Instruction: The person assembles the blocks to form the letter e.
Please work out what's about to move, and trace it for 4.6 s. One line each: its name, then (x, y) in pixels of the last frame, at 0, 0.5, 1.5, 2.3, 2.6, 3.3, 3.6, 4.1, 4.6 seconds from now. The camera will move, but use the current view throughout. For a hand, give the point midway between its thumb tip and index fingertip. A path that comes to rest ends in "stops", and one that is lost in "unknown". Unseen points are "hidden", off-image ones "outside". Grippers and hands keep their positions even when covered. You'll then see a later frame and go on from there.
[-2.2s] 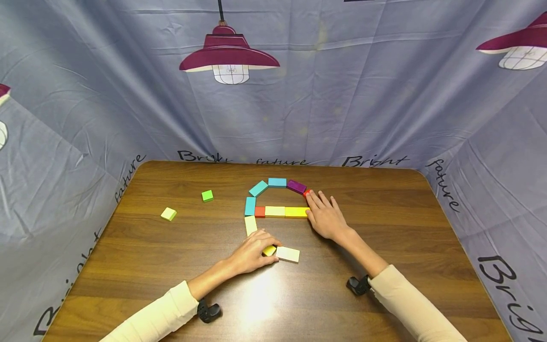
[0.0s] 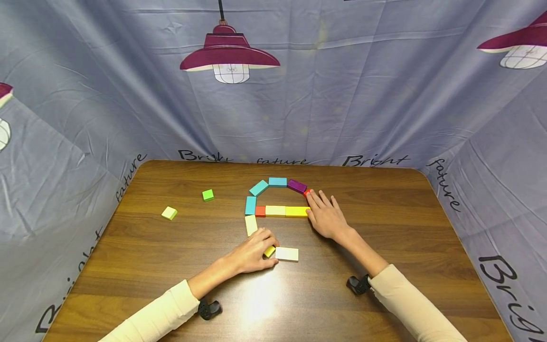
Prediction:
small green block: (208, 195) (208, 195) (208, 195) (208, 195) (208, 195) (208, 195) (208, 194) (219, 197) (263, 216)
left hand: (282, 256) (283, 256) (282, 259) (277, 246) (242, 210) (205, 194) (208, 196) (221, 200) (265, 218)

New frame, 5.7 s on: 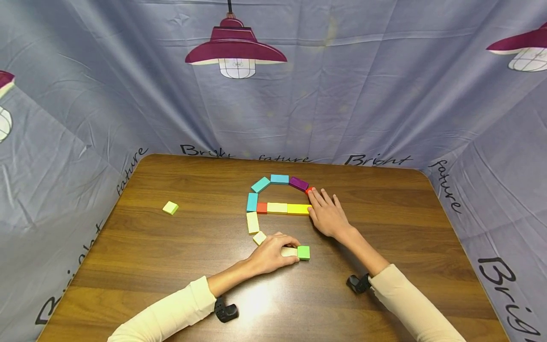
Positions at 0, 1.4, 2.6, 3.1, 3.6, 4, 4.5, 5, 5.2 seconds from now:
small pale yellow block: (171, 208) (171, 208) (171, 208) (171, 208) (173, 207) (205, 201) (276, 230) (311, 251) (317, 257)
left hand: (305, 255) (306, 258) (206, 203) (173, 210) (172, 210) (206, 206) (276, 233) (312, 255) (319, 259)

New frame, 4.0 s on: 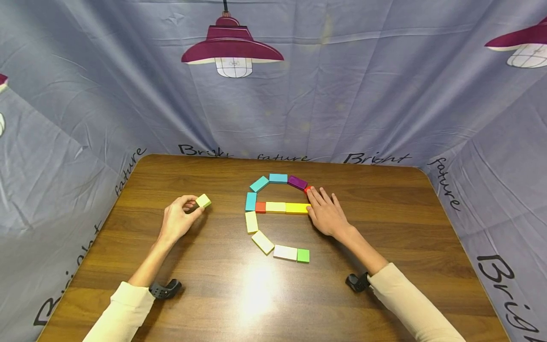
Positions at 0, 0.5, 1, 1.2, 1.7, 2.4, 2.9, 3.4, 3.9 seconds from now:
small pale yellow block: (203, 201) (274, 230) (309, 251) (316, 256) stops
left hand: (204, 206) (275, 233) (311, 254) (318, 258) stops

